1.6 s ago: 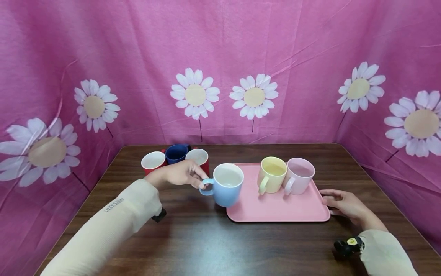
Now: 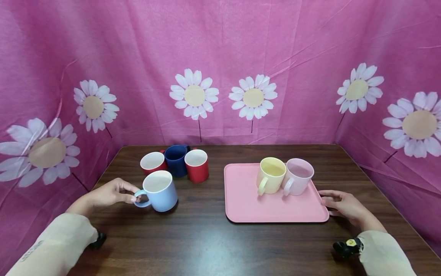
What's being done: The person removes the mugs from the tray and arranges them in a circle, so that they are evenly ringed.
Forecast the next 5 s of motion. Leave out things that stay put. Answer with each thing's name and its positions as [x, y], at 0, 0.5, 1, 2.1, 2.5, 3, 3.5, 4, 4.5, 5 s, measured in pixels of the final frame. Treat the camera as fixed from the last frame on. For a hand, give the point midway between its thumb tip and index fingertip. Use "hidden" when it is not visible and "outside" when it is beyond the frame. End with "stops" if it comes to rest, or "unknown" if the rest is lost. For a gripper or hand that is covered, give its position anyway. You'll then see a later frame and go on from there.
light blue mug: [161, 192] [150, 190] stops
left hand: [139, 203] [130, 203] [129, 202] [129, 195] [127, 178] [146, 159] [180, 153] [213, 159] [242, 173] [259, 182]

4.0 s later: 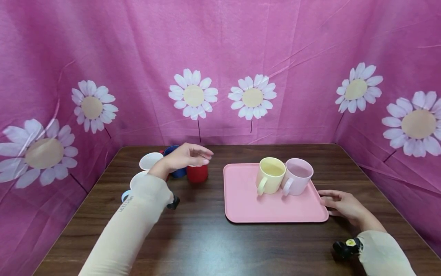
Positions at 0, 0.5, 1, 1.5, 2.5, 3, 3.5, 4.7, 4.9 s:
yellow mug: [271, 176] [271, 176] [271, 176] [271, 176] [270, 177] [259, 181] [246, 184] [200, 199] [193, 201]
left hand: [213, 159] [241, 173] [258, 182] [268, 184] [263, 188] [247, 187] [233, 189] [182, 209] [174, 212]

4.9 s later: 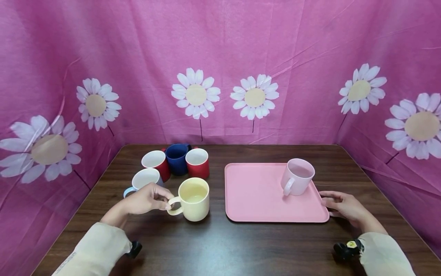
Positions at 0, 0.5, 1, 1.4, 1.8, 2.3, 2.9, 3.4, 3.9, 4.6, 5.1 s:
yellow mug: [194, 199] [178, 201] [171, 199] stops
left hand: [175, 209] [158, 214] [152, 213] [151, 212] [149, 211] [141, 201] [143, 167] [166, 147] [201, 137] [250, 158] [275, 171]

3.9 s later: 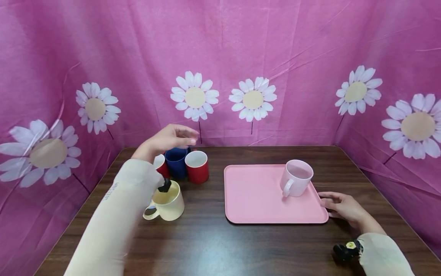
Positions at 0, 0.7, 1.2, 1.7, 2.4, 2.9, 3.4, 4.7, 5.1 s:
pale pink mug: [297, 178] [297, 178] [297, 178] [297, 178] [298, 178] [299, 180] [297, 186] [259, 185] [249, 183]
left hand: [200, 139] [249, 160] [274, 172] [287, 180] [299, 186] [297, 188] [287, 188] [247, 186] [239, 188]

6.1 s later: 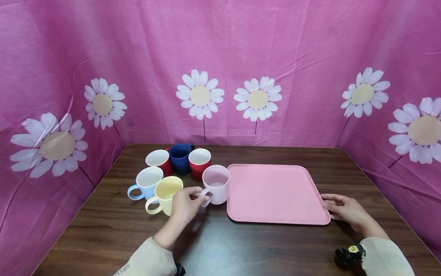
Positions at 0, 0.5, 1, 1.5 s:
pale pink mug: [216, 185] [208, 185] [202, 185] hidden

